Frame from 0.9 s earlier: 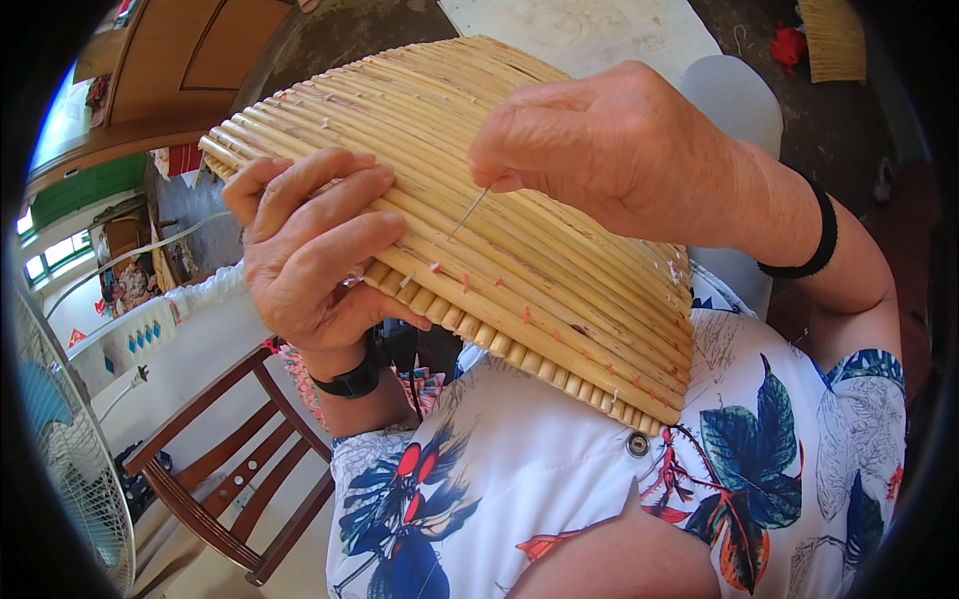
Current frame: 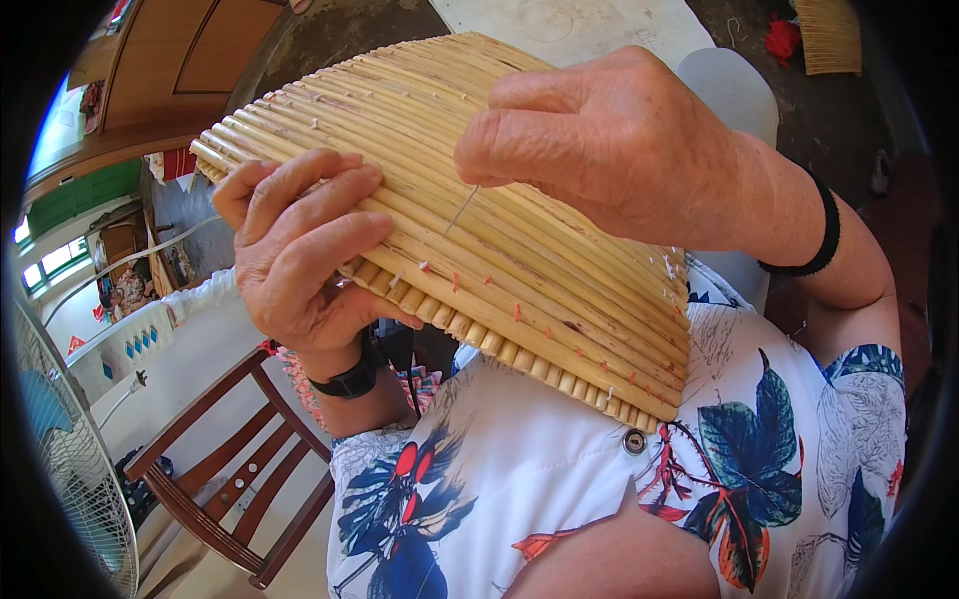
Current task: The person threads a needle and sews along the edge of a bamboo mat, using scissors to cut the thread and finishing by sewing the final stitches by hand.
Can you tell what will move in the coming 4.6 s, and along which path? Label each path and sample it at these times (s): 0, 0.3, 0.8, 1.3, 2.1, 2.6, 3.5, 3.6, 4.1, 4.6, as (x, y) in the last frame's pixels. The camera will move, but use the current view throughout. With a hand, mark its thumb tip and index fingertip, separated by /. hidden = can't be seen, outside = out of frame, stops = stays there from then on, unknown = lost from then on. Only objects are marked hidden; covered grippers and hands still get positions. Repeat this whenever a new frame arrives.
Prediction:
bamboo mat with stitched edge: (479, 237) (478, 239) (476, 242) (474, 245) (578, 90) (600, 100) (639, 127) (640, 129) (645, 117) (635, 121)
right hand: (505, 169)/(495, 153) (505, 186)/(474, 161) (511, 198)/(470, 169) (516, 197)/(478, 173) outside outside (708, 7)/outside (708, 6)/outside (704, 1)/outside (682, 2)/outside

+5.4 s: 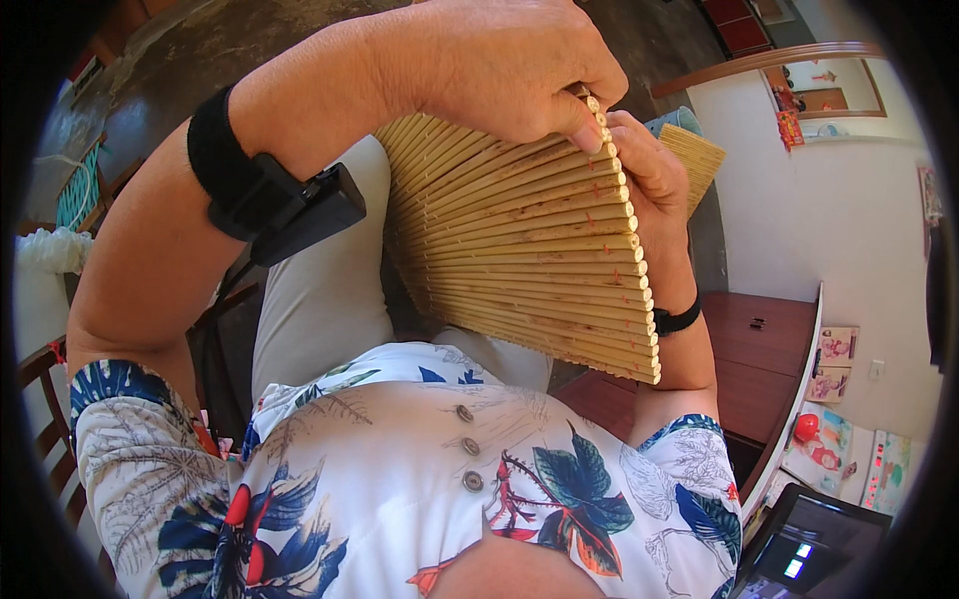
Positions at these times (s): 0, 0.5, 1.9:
right hand: (576, 155)/(580, 150) (598, 161)/(594, 153) (593, 164)/(581, 156)

